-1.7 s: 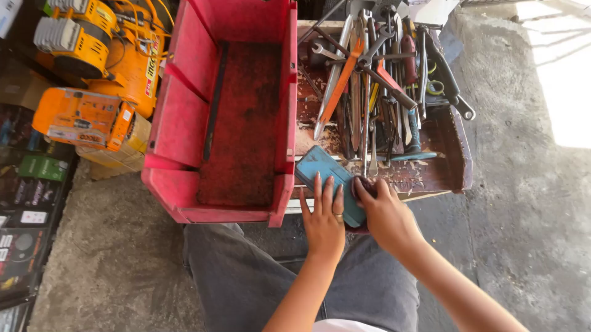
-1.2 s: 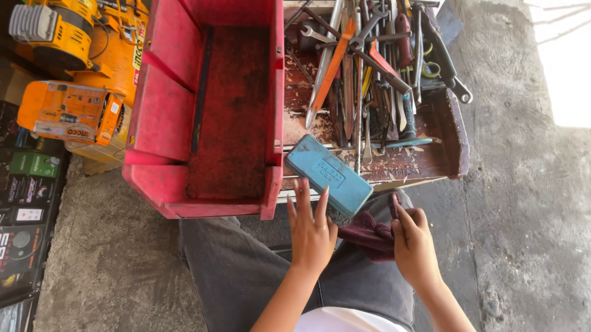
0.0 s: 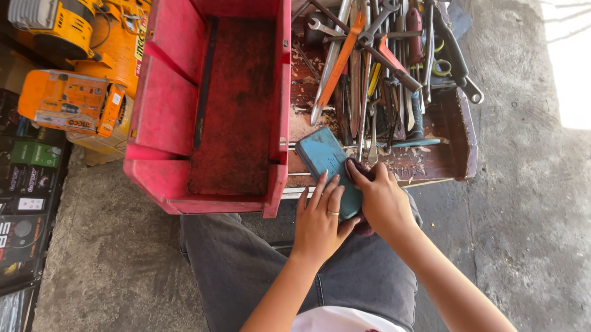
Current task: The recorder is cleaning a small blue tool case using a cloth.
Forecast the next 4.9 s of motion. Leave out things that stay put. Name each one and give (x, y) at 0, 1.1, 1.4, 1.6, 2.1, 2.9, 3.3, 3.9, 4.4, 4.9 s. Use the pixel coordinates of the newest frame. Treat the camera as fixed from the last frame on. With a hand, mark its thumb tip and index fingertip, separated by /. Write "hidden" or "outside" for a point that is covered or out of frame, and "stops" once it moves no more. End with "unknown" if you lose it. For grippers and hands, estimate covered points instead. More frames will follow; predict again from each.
maroon cloth: (363, 196) (359, 205) (360, 194) (360, 201) (362, 208) (356, 217) (355, 196) (358, 216) (368, 228) (371, 216)
left hand: (358, 219)/(344, 187) (355, 212)/(336, 170) (357, 215)/(335, 171) (358, 215)/(334, 170) (355, 212)/(333, 170) (347, 210)/(331, 169) (347, 218)/(332, 170) (352, 215)/(331, 171) (354, 213)/(338, 168) (353, 214)/(336, 169)
right hand: (358, 189)/(351, 167) (358, 200)/(347, 178) (360, 214)/(346, 175) (359, 199)/(345, 177) (363, 203)/(349, 187) (343, 180)/(334, 161) (346, 182)/(337, 159) (345, 177)/(334, 153) (359, 194)/(350, 173) (379, 201)/(370, 182)

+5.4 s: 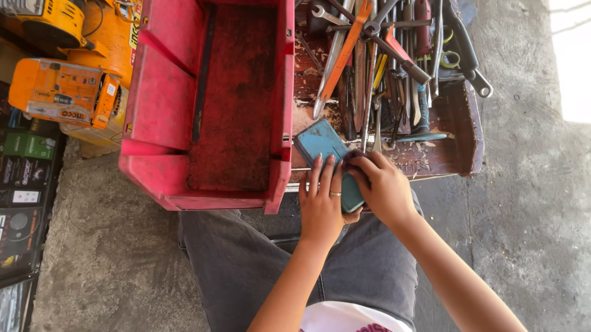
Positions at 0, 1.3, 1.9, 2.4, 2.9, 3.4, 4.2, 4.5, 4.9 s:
maroon cloth: (358, 175) (358, 163) (367, 175) (366, 174) (365, 180) (368, 184) stops
left hand: (361, 208)/(342, 163) (358, 208)/(339, 163) (355, 210)/(336, 161) (354, 211)/(335, 163) (357, 210)/(335, 164) (355, 210)/(335, 165) (355, 203)/(339, 175) stops
right hand: (348, 172)/(350, 163) (347, 160)/(349, 157) (352, 167)/(353, 165) (352, 165)/(352, 162) (344, 156)/(344, 152) (341, 150)/(342, 144) (332, 144)/(335, 139) (331, 139)/(333, 134) (330, 135)/(332, 130)

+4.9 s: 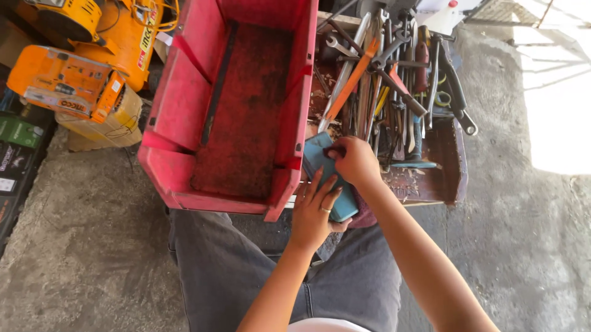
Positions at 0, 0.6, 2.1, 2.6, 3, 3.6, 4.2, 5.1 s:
maroon cloth: (363, 205) (363, 202) (366, 202) (371, 199) (366, 207) (357, 193) (370, 198) (355, 184)
left hand: (353, 215)/(342, 188) (354, 215)/(343, 190) (354, 218)/(341, 191) (353, 223)/(340, 195) (356, 223)/(343, 196) (358, 216)/(344, 190) (354, 221)/(331, 170) (351, 217)/(319, 151)
right hand: (331, 153)/(332, 149) (339, 165)/(338, 160) (335, 157)/(334, 152) (359, 163)/(360, 158) (357, 192)/(357, 188) (349, 187)/(343, 173) (352, 173)/(354, 167) (341, 180)/(347, 175)

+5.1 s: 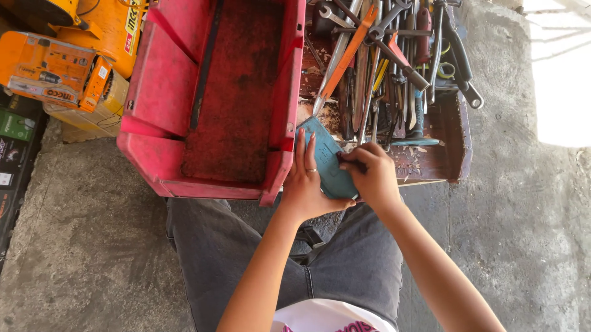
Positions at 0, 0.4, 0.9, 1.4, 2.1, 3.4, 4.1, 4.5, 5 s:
maroon cloth: (355, 169) (355, 172) (355, 179) (360, 193) (361, 188) (356, 182) (348, 174) (345, 159) (349, 175)
left hand: (351, 204)/(314, 134) (346, 201)/(315, 134) (345, 203)/(314, 137) (345, 207)/(315, 139) (345, 210)/(316, 138) (346, 207)/(310, 147) stops
right hand: (339, 164)/(345, 159) (344, 166)/(352, 162) (339, 153)/(345, 151) (342, 164)/(346, 162) (340, 152)/(345, 148) (345, 176)/(355, 177) (341, 171)/(351, 172) (338, 155)/(347, 155) (342, 172)/(352, 174)

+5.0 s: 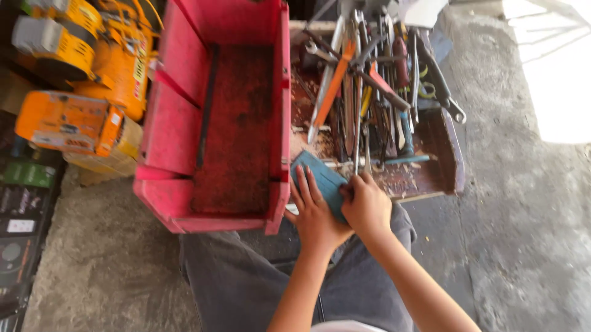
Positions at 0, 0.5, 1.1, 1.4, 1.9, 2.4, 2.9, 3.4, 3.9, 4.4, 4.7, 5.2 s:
maroon cloth: (348, 193) (343, 183) (346, 194) (348, 195) (342, 183) (379, 218) (372, 215) (369, 204) (367, 192) (362, 189) (369, 202) (362, 197)
left hand: (347, 222)/(307, 170) (346, 224)/(308, 171) (349, 223)/(307, 171) (351, 219)/(306, 168) (356, 220)/(307, 170) (357, 218)/(307, 169) (358, 217)/(308, 166) (358, 216)/(308, 167) (349, 223)/(314, 163) (346, 225)/(317, 162) stops
right hand: (341, 191)/(351, 191) (339, 179)/(347, 180) (341, 191)/(348, 190) (339, 192)/(346, 191) (334, 181)/(341, 180) (387, 206)/(391, 197) (375, 197)/(376, 194) (355, 188)/(361, 184) (352, 188)/(357, 183) (349, 186)/(355, 182) (358, 200)/(362, 197) (347, 194)/(354, 191)

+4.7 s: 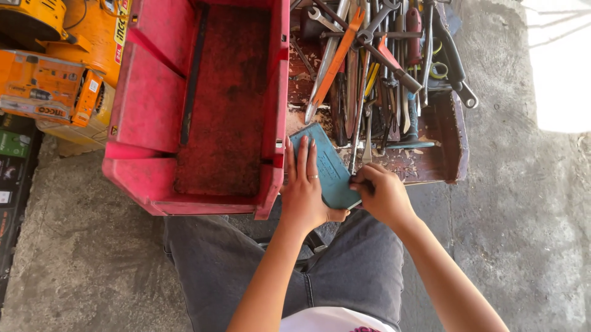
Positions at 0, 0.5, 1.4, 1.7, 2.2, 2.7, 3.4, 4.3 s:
small blue tool case: (324, 167) (323, 167) (325, 169) (322, 168) (322, 176) (311, 170) (324, 169) (332, 164)
maroon cloth: (365, 188) (358, 182) (364, 187) (356, 193) (353, 220) (358, 220) (350, 226) (336, 227)
left hand: (338, 212)/(312, 145) (337, 212)/(312, 144) (335, 216)/(314, 143) (334, 215)/(313, 144) (330, 229)/(333, 181) (326, 208)/(322, 180) (338, 206)/(345, 178) (344, 231)/(323, 197)
right hand: (354, 186)/(358, 182) (342, 179)/(350, 176) (349, 184)/(354, 182) (336, 157)/(343, 155) (356, 203)/(358, 201) (380, 202)/(378, 203) (350, 206)/(351, 203) (362, 188)/(353, 193)

